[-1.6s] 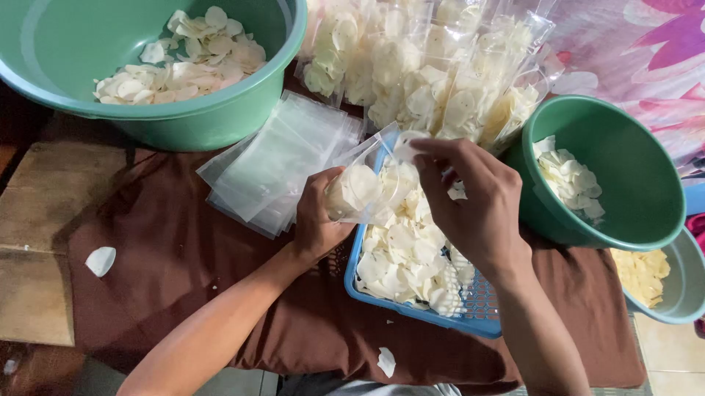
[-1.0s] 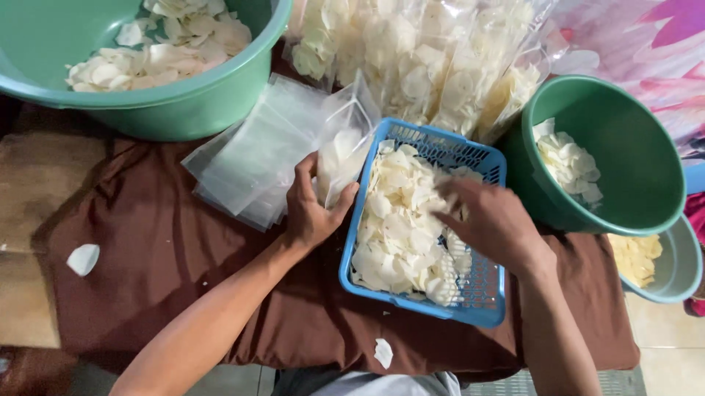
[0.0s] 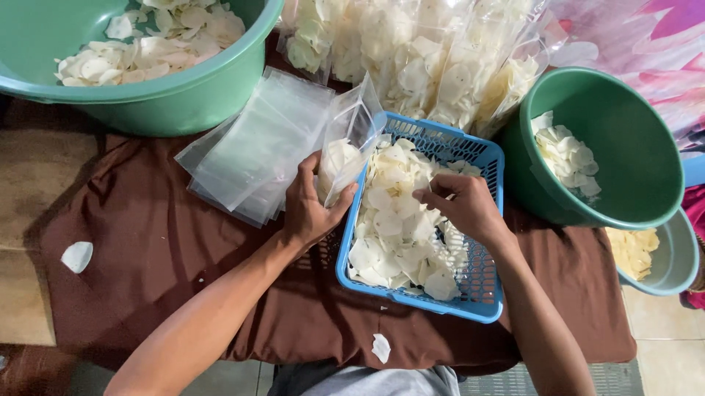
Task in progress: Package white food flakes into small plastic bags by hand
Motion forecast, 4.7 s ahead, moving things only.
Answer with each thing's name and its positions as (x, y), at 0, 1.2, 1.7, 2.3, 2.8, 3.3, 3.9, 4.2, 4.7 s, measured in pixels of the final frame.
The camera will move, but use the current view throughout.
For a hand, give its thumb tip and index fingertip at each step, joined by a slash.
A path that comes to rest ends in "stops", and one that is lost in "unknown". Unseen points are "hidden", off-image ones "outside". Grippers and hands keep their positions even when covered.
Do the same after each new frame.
clear plastic bag of white flakes: (345, 154) (346, 156) (343, 149) (361, 157) (364, 163) (356, 158) (356, 148) (357, 151) (351, 150)
pinch of white flakes: hidden hidden (428, 189) (428, 132) (413, 158) hidden hidden hidden hidden
right hand: (419, 190)/(430, 202) (419, 214)/(417, 205) (431, 193)/(430, 177) (441, 130)/(446, 113) (406, 137)/(408, 129) (406, 142)/(407, 127) (358, 313)/(344, 268) (348, 318)/(332, 268) (377, 242)/(364, 192)

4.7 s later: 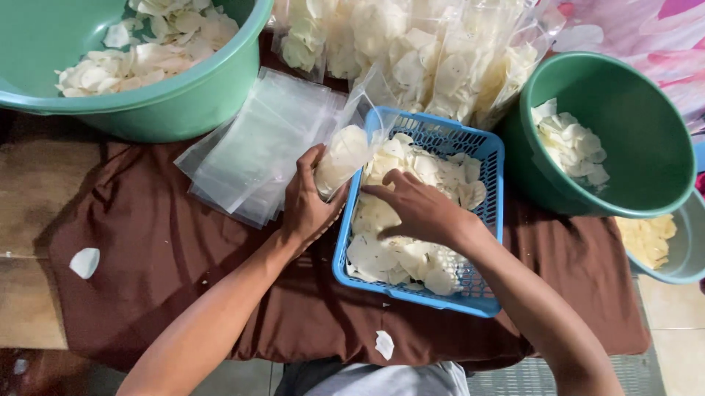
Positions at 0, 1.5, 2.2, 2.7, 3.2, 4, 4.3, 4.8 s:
clear plastic bag of white flakes: (348, 146) (362, 163) (365, 165) (367, 168) (338, 145) (336, 157) (349, 153) (361, 176)
pinch of white flakes: hidden (401, 145) (389, 136) hidden hidden hidden hidden hidden
left hand: (351, 181)/(320, 147) (354, 192)/(331, 153) (355, 188)/(335, 154) (354, 190)/(336, 155) (342, 180)/(320, 142) (343, 186)/(320, 154) (350, 185)/(326, 150) (362, 197)/(334, 163)
right hand: (378, 238)/(363, 188) (393, 148)/(401, 139) (390, 132)/(393, 127) (380, 142)/(384, 139) (413, 104)/(393, 92) (431, 191)/(442, 184) (421, 215)/(423, 206) (417, 236)/(418, 221)

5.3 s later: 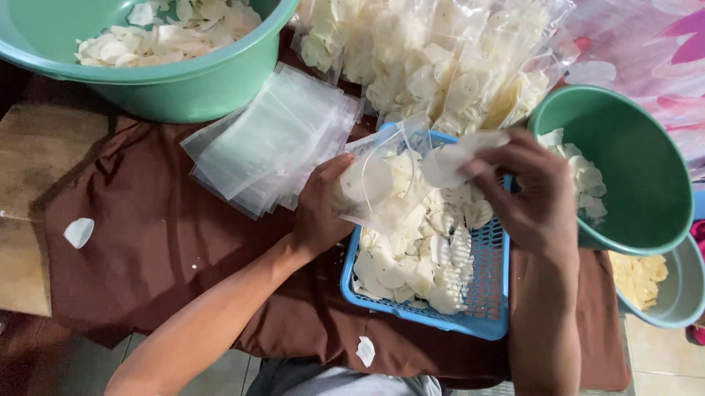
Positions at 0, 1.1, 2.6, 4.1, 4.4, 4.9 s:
clear plastic bag of white flakes: (374, 176) (380, 177) (366, 164) (372, 165) (376, 166) (381, 171)
pinch of white flakes: hidden hidden hidden (410, 213) (418, 192) (475, 157)
right hand: (464, 173)/(464, 163) (458, 185)/(442, 175) (386, 259)/(369, 238) (409, 212)/(408, 209) (415, 196)/(413, 191) (476, 153)/(475, 156)

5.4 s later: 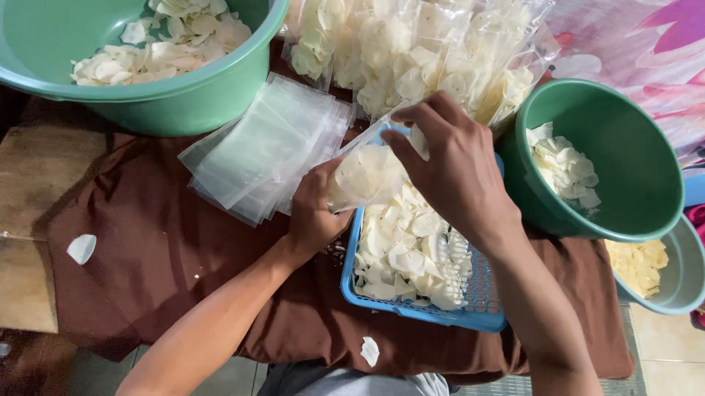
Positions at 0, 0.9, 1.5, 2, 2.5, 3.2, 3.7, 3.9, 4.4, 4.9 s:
clear plastic bag of white flakes: (367, 169) (371, 163) (371, 162) (365, 161) (367, 162) (369, 162) (371, 163) (375, 169) (376, 179) (381, 180)
pinch of white flakes: hidden hidden hidden hidden (428, 197) (441, 177) (431, 183) (452, 166) (426, 169) hidden
right hand: (389, 134)/(398, 118) (384, 200)/(400, 180) (469, 167)/(462, 174) (445, 181)/(453, 180) (425, 205)/(425, 190) (436, 180)/(451, 141) (436, 183)/(437, 172) (467, 168)/(472, 157) (420, 172)/(421, 159) (411, 162)/(405, 167)

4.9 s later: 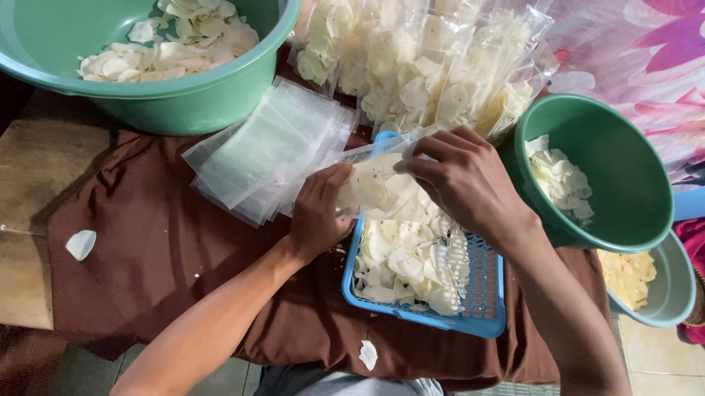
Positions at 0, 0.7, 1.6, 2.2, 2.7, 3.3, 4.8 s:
clear plastic bag of white flakes: (381, 183) (384, 182) (361, 152) (363, 162) (364, 163) (369, 168) (373, 179)
pinch of white flakes: hidden hidden hidden hidden hidden (416, 191) (418, 168)
left hand: (356, 201)/(353, 166) (356, 202)/(354, 166) (364, 192)/(340, 160) (359, 195)/(342, 166) (360, 195)/(342, 164) (362, 195)/(346, 165) (360, 202)/(352, 166)
right hand: (412, 165)/(407, 170) (420, 149)/(414, 153) (398, 217)/(395, 199) (409, 207)/(393, 199) (385, 217)/(380, 197) (403, 187)/(403, 184) (424, 175)/(420, 163)

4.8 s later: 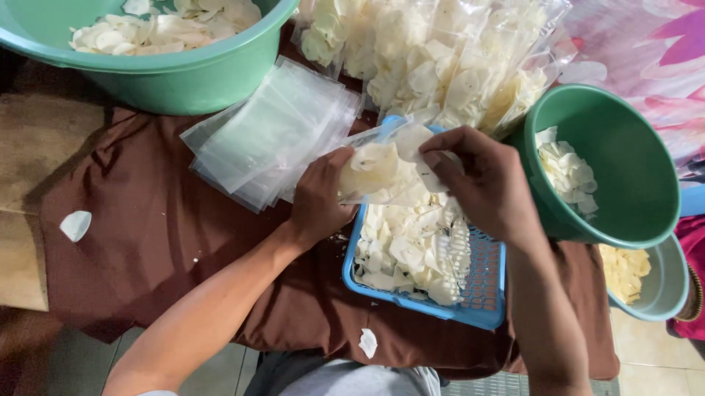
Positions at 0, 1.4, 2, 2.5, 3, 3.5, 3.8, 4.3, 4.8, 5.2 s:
clear plastic bag of white flakes: (374, 165) (359, 136) (365, 140) (376, 161) (351, 146) (369, 163) (380, 165) (373, 173) stops
pinch of white flakes: hidden hidden hidden hidden (421, 157) (428, 154) (462, 141) (394, 154) hidden hidden
left hand: (360, 188)/(354, 151) (360, 176)/(336, 142) (361, 181)/(342, 143) (363, 185)/(348, 148) (358, 180)/(339, 150) (359, 181)/(350, 147) (366, 192)/(350, 153) stops
right hand: (430, 161)/(427, 149) (443, 162)/(443, 159) (433, 165)/(433, 151) (408, 180)/(416, 169) (420, 159)/(419, 145) (427, 155)/(426, 146) (481, 143)/(490, 141) (407, 173)/(390, 153) (418, 161)/(406, 153) (415, 162)/(406, 152)

